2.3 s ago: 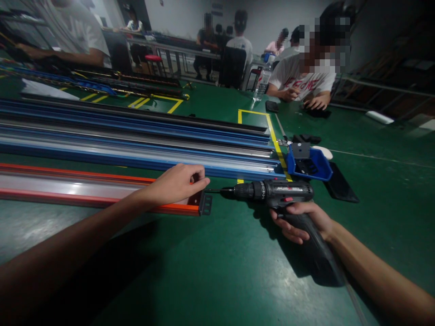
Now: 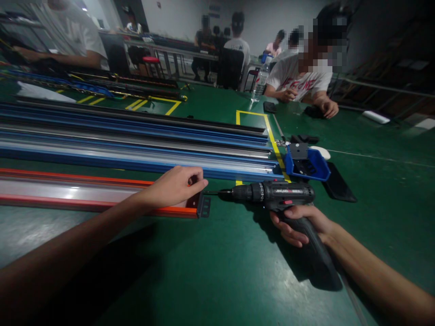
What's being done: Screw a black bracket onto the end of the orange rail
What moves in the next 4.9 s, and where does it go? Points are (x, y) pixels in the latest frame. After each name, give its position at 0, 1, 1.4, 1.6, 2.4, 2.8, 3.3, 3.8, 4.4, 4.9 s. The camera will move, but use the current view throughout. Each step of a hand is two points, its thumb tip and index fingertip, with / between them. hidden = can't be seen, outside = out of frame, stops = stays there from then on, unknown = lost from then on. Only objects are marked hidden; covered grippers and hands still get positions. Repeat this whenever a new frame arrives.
left hand: (208, 183)/(199, 189) (208, 183)/(198, 189) (207, 183)/(198, 189) (207, 183)/(198, 189) (207, 183)/(198, 189) (208, 183)/(200, 189) (207, 183)/(199, 189) (207, 183)/(199, 188) (218, 217)/(237, 199) unknown

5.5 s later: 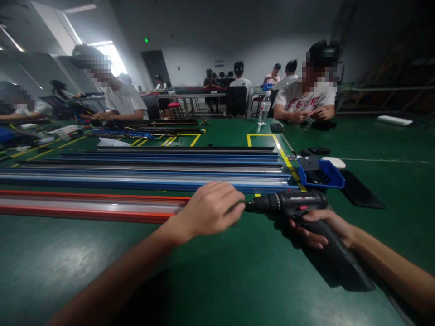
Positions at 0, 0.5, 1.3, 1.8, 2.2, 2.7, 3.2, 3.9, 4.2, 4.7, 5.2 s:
left hand: (240, 211)/(241, 208) (231, 197)/(223, 204) (231, 199)/(220, 207) (231, 198)/(221, 207) (231, 198)/(217, 209) (231, 199)/(225, 207) (231, 198)/(221, 208) stops

